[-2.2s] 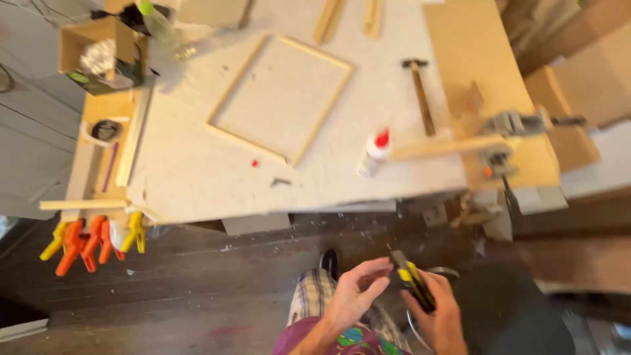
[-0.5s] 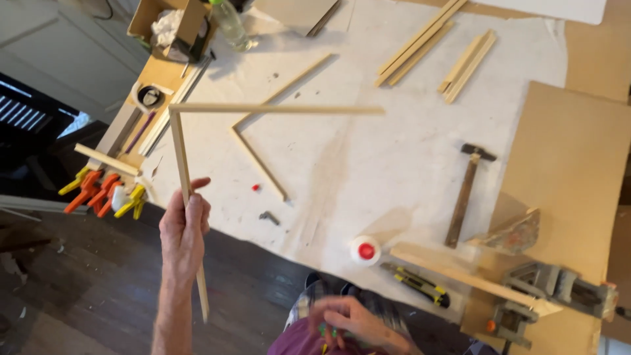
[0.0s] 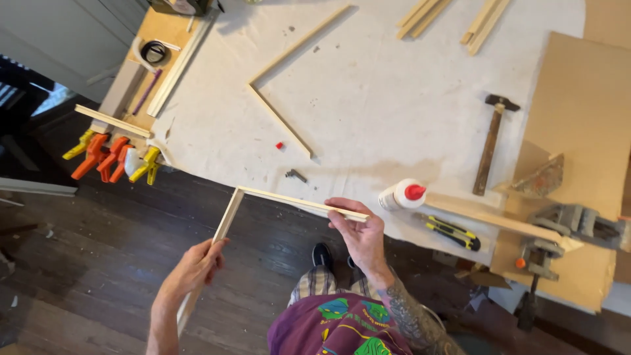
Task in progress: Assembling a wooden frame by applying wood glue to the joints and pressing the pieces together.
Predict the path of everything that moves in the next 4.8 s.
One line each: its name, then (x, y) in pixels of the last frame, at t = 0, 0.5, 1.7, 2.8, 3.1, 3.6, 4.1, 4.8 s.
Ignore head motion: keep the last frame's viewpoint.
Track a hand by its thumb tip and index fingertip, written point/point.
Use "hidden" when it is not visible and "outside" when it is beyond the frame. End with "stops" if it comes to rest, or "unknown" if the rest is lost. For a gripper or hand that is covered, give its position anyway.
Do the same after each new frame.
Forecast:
white glue bottle with red nozzle: (403, 195) (403, 195) (397, 204) (597, 136) (601, 148) (624, 165) (629, 168) (524, 175)
L-shaped wooden frame half: (240, 190) (274, 263) (253, 285) (263, 277) (270, 282) (272, 286) (272, 288) (304, 229)
left hand: (221, 243)/(232, 247) (337, 242)/(342, 212) (333, 238)/(330, 217) (384, 251)/(388, 227) (396, 264)/(402, 240) (406, 273)/(413, 248) (412, 279)/(419, 250) (407, 207)/(412, 189)
right hand: (330, 216)/(328, 203) (335, 233)/(341, 223) (417, 186)/(393, 186) outside/(583, 105) outside/(596, 111) outside/(627, 120) outside (573, 145)/(529, 147)

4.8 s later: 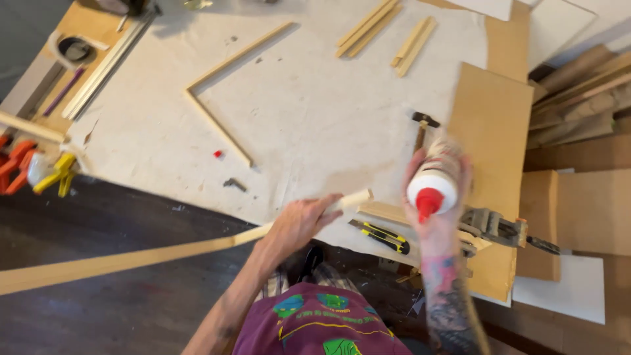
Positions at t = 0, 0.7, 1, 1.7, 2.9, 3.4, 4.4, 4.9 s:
yellow and black utility knife: (383, 237) (383, 237) (383, 237) (374, 230) (372, 218) (370, 221) (376, 223) (381, 238)
white glue bottle with red nozzle: (435, 182) (389, 245) (363, 246) (336, 212) stops
L-shaped wooden frame half: (235, 241) (283, 201) (290, 185) stops
left hand: (338, 214)/(343, 197) (361, 169)/(358, 159) (370, 179)/(368, 154) (345, 214)/(350, 205) (342, 211)/(346, 216) (342, 212)/(346, 216) (343, 218)/(348, 220) (337, 217)/(346, 219)
right hand: (469, 155)/(437, 157) (405, 238)/(370, 233) (378, 235)/(345, 237) (364, 239)/(363, 224) (364, 226)/(360, 214) (363, 231)/(349, 213) (358, 219)/(354, 229) (349, 218)/(346, 235)

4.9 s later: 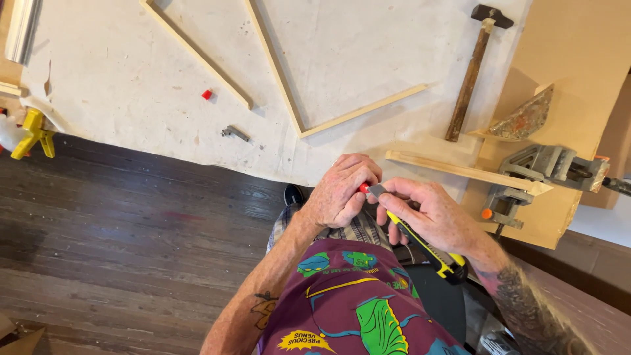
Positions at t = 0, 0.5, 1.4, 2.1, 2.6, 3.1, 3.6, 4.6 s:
yellow and black utility knife: (422, 243) (426, 251) (415, 227) (445, 237) (447, 241) (417, 242) (420, 255) (385, 199)
white glue bottle with red nozzle: (359, 184) (360, 186) (364, 182) (353, 182) (346, 181) (354, 176) (370, 178) (372, 180)
left hand: (362, 195)/(373, 189) (370, 190)/(373, 192) (317, 199)/(329, 215) (374, 193)/(371, 180) (373, 190)/(372, 183) (369, 190)/(371, 182) (370, 191)/(372, 183) (361, 190)/(365, 189)
right hand: (377, 198)/(374, 218) (391, 209)/(384, 220) (397, 235)/(393, 226) (390, 200)/(388, 201) (387, 193)/(397, 199) (384, 200)/(374, 205) (383, 205)/(376, 216) (352, 190)/(356, 177)

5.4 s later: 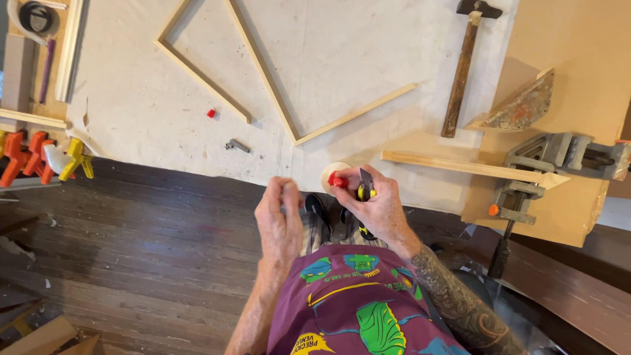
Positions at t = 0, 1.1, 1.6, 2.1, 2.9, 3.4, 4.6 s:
yellow and black utility knife: (366, 195) (382, 190) (437, 157) (415, 161) (403, 180) (365, 182) (382, 260)
white glue bottle with red nozzle: (337, 177) (305, 183) (314, 180) (318, 178) (325, 178) (332, 178) (336, 184)
left hand: (289, 184)/(300, 196) (269, 209)/(294, 229) (347, 186)/(338, 175) (342, 185)/(340, 175) (343, 186)/(340, 176) (346, 190)/(340, 177) (335, 268)/(336, 259)
right hand: (333, 186)/(335, 176) (374, 199)/(368, 187) (391, 167)/(352, 178) (356, 182)/(343, 180) (349, 187)/(346, 184) (356, 186)/(348, 181) (348, 264)/(345, 255)

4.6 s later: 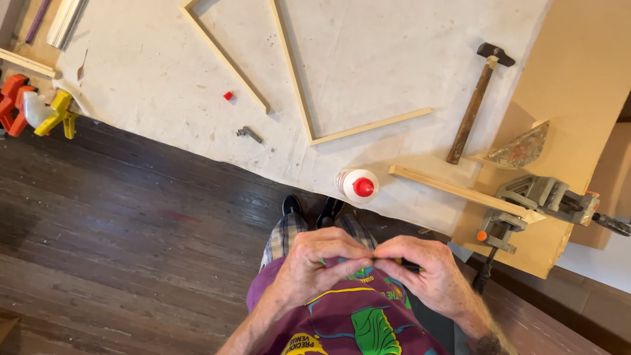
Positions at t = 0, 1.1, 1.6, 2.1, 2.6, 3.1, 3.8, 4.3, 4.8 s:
yellow and black utility knife: (410, 265) (420, 74) stops
L-shaped wooden frame half: (312, 142) (312, 142) (312, 142) (311, 144) outside (223, 122) (147, 175) (182, 193) (196, 211)
L-shaped wooden frame half: (185, 8) (185, 8) (185, 8) (186, 8) (53, 14) outside (87, 184) (134, 201) (172, 209)
left hand: (370, 267)/(371, 259) (278, 152)/(289, 172) (221, 71)/(214, 58) (249, 96)/(253, 90) (191, 2)/outside outside (154, 68)/(131, 23) (226, 115)/(203, 58) (282, 137)/(249, 87)
right hand: (376, 265)/(373, 256) (394, 110)/(394, 113) (312, 84)/(323, 86) (283, 60)/(293, 48) outside outside (199, 122)/(190, 109) (214, 154)/(220, 134) (238, 177)/(243, 154)

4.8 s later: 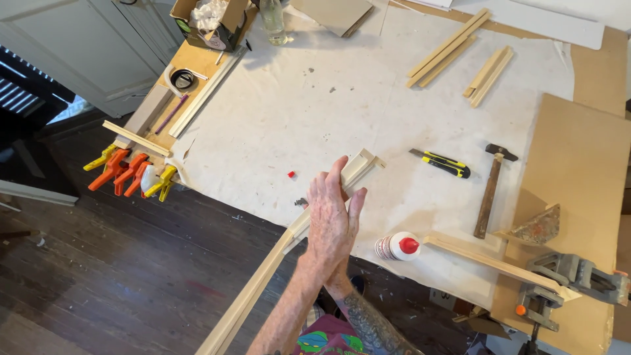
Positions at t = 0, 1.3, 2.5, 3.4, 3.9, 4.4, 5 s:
white glue bottle with red nozzle: (397, 247) (397, 247) (397, 247) (527, 211) (568, 230) (560, 225) (565, 227)
L-shaped wooden frame half: (293, 244) (298, 343) outside outside (257, 348) (259, 354) outside
L-shaped wooden frame half: (288, 235) (316, 320) (308, 325) (277, 328) (302, 321) (307, 331) (311, 340)
left hand: (363, 191)/(344, 159) (382, 290)/(379, 259) (371, 289)/(366, 259) (368, 286)/(369, 257) (391, 301)/(399, 270) (399, 316)/(412, 284) (405, 323)/(417, 290)
right hand: (319, 224)/(320, 209) (384, 267)/(387, 271) (396, 280)/(383, 272) (525, 215)/(504, 198) (574, 256)/(522, 208) (568, 247)/(513, 211) (572, 240)/(515, 213)

